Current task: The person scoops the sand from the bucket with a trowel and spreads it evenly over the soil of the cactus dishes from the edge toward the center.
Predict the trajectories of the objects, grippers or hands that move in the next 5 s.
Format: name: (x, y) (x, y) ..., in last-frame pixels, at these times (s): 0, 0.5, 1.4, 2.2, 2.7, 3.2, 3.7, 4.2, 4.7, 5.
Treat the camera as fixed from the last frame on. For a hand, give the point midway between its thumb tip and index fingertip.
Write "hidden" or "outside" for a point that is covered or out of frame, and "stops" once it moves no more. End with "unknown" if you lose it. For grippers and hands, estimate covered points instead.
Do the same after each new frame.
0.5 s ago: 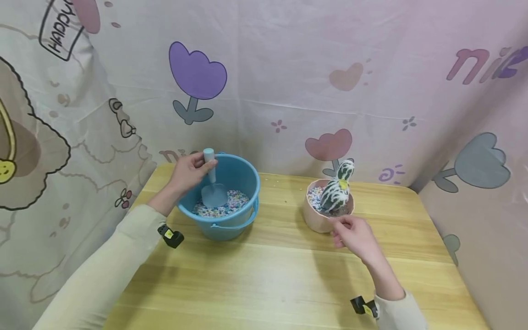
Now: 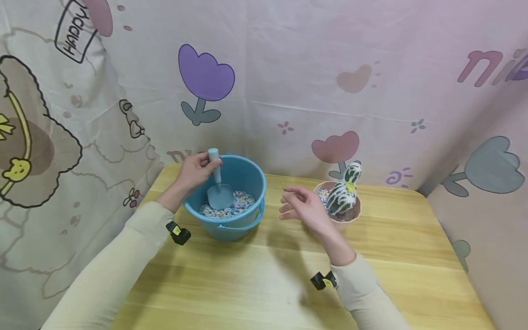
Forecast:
light blue plastic trowel: (218, 183) (218, 183) (223, 189) (223, 191) (224, 192) (224, 192) (225, 191) (225, 193) (222, 192) (222, 189)
left hand: (213, 160) (214, 159) (220, 165) (220, 168) (221, 171) (220, 171) (219, 169) (222, 170) (218, 170) (217, 167)
right hand: (278, 193) (256, 182) stops

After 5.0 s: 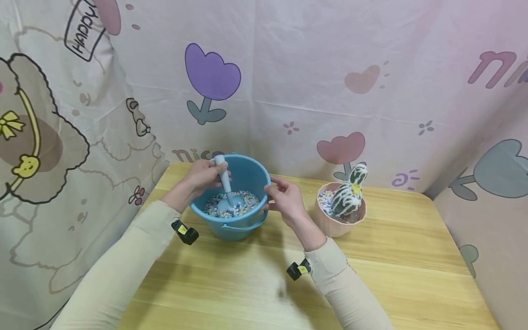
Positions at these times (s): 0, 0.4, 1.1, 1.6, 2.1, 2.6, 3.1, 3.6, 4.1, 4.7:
light blue plastic trowel: (227, 189) (228, 186) (232, 183) (230, 179) (229, 177) (239, 172) (255, 171) (271, 170) (284, 173) (297, 175)
left hand: (222, 167) (220, 164) (217, 155) (212, 151) (207, 149) (211, 145) (230, 143) (247, 142) (259, 144) (275, 146)
right hand: (260, 183) (260, 183) (260, 183) (260, 183) (260, 184) (272, 194) (299, 204) (326, 213) (354, 215) (369, 209)

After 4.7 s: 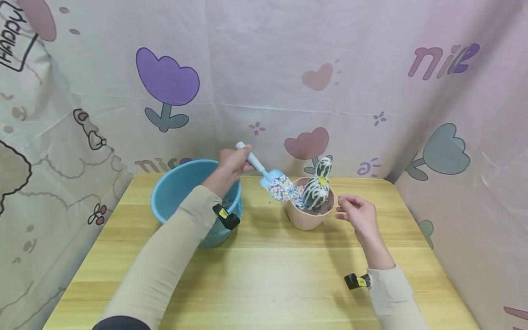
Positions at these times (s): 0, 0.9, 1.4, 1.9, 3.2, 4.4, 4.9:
left hand: (242, 148) (248, 150) stops
right hand: (336, 199) (332, 198) (327, 201) (326, 201) (323, 203) (321, 198) (320, 198)

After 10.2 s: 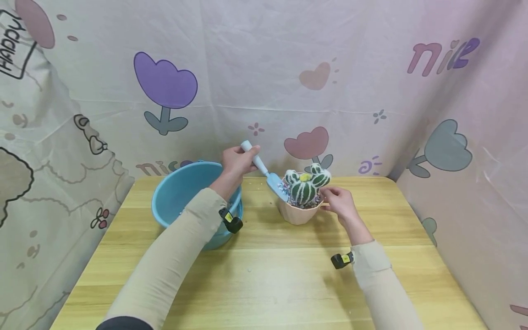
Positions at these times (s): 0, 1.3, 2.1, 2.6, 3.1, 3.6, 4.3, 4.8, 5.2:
light blue plastic trowel: (267, 173) (270, 173) (269, 173) (271, 171) (271, 171) (268, 169) (264, 170) (254, 170) (236, 168)
left hand: (250, 148) (253, 146) (254, 146) (260, 144) (260, 143) (256, 141) (249, 143) (235, 144) (218, 137)
right hand: (318, 190) (317, 191) (318, 188) (317, 187) (317, 189) (314, 191) (315, 192) (311, 210) (283, 220)

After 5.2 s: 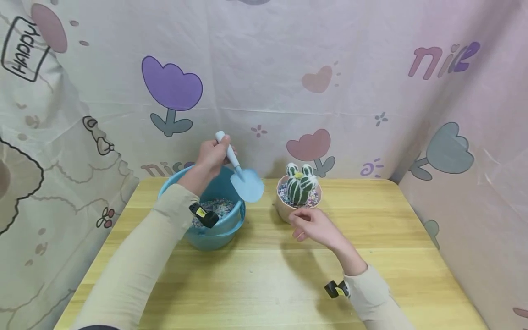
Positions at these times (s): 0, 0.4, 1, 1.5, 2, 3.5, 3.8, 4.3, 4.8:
light blue plastic trowel: (239, 169) (217, 164) (192, 181) (192, 183) (195, 185) (199, 202) stops
left hand: (222, 139) (199, 132) (178, 151) (186, 159) (191, 168) (195, 180) stops
right hand: (285, 220) (263, 207) (240, 188) (234, 190) stops

